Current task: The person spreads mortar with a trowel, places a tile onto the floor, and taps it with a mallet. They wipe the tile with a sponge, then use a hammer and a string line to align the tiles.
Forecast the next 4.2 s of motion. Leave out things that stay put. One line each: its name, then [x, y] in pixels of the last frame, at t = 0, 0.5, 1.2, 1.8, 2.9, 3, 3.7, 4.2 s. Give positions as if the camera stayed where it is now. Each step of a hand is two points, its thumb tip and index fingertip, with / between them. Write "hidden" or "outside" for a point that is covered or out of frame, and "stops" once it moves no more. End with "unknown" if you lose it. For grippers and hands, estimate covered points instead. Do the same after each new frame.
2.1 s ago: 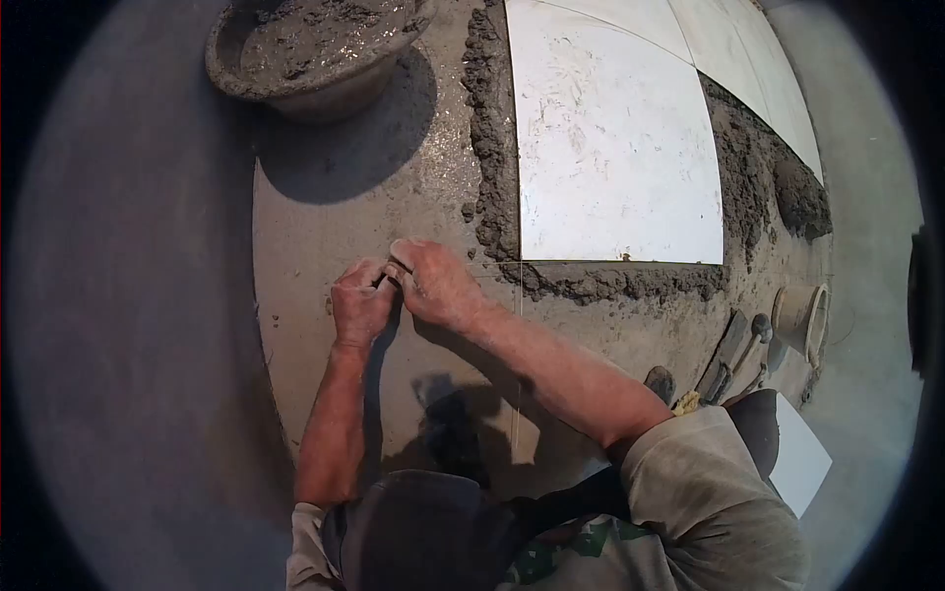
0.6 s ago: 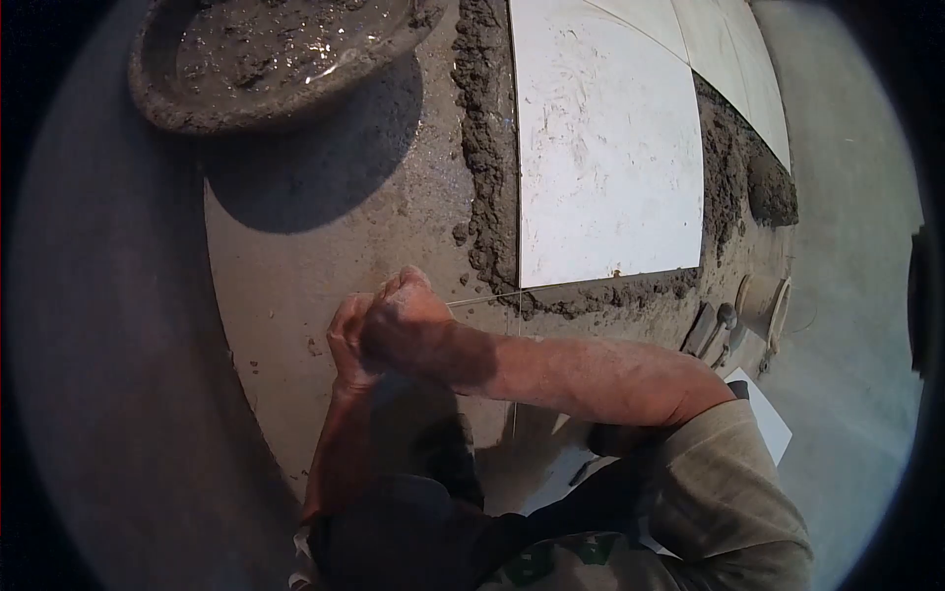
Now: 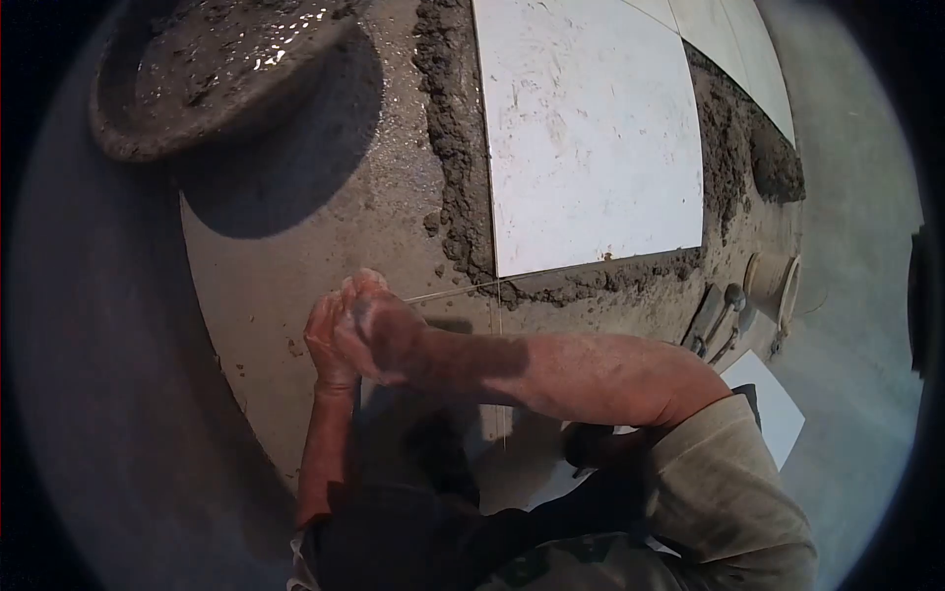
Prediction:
claw hammer: [723, 347] [723, 347] [723, 347] [723, 347] [723, 347] [723, 347] [719, 351] [744, 359]
thin string line: [453, 291] [451, 292] [455, 290] [452, 292] [400, 286] [395, 285] [392, 287] [400, 285]
left hand: [366, 311]/[357, 293] [369, 308]/[364, 283] [361, 304]/[351, 282] [375, 302]/[359, 279] [348, 302]/[337, 296] [350, 303]/[338, 297] [347, 300]/[333, 298] [355, 300]/[339, 300]
right hand: [357, 339]/[355, 318] [349, 349]/[343, 324] [358, 333]/[350, 308] [334, 333]/[332, 317] [662, 277]/[659, 262] [712, 266]/[710, 258] [695, 367]/[694, 371] [727, 369]/[723, 377]

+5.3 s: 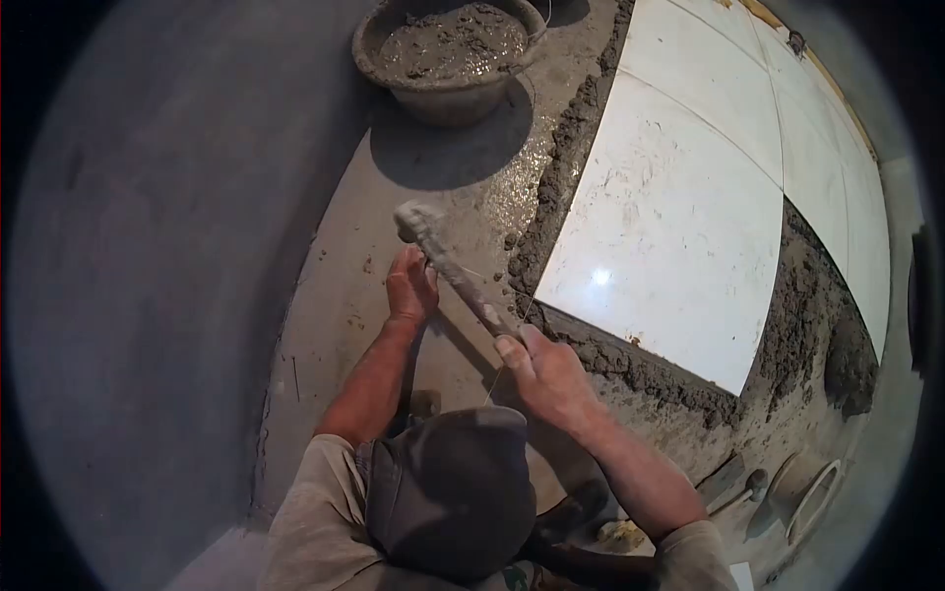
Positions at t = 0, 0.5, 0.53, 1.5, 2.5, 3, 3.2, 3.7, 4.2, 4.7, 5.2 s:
claw hammer: [464, 287] [445, 283] [455, 286] [450, 287] [458, 288] [610, 452] [606, 463] [606, 462] [611, 471] stops
thin string line: [492, 284] [481, 275] [481, 276] [481, 274] [483, 276] [484, 274] [477, 272] [479, 272] [480, 273] [508, 282] [491, 282]
left hand: [432, 269]/[425, 255] [433, 260]/[430, 254] [431, 260]/[428, 255] [435, 260]/[426, 248] [434, 261]/[427, 255] [439, 260]/[430, 250] [437, 265]/[426, 247] [428, 251]/[424, 242] [428, 253]/[423, 246] [397, 243]/[394, 230] [415, 251]/[409, 230]
right hand: [504, 337]/[520, 347] [489, 344]/[511, 348] [491, 342]/[513, 347] [484, 348]/[513, 350] [493, 336]/[518, 344] [634, 476]/[635, 480] [620, 494]/[619, 507] [625, 477]/[634, 475] [618, 439]/[626, 431] [424, 255]/[429, 241] [407, 277]/[414, 266]

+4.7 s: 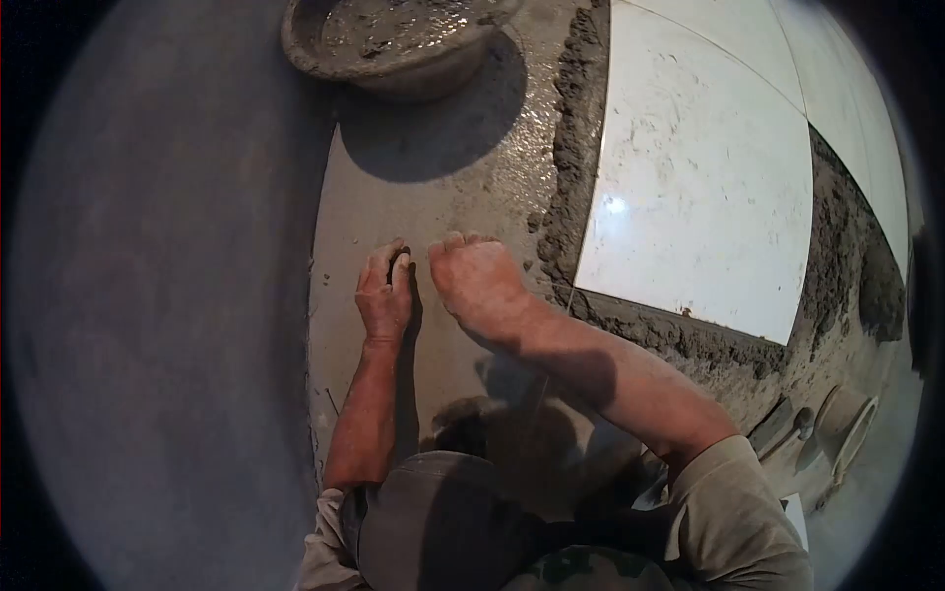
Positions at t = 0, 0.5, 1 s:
thin string line: [543, 281] [522, 279] [522, 283]
left hand: [404, 259]/[397, 244] [427, 259]/[415, 237] [429, 253]/[410, 233]
right hand: [441, 275]/[442, 256] [427, 298]/[431, 281] [403, 273]/[408, 238]

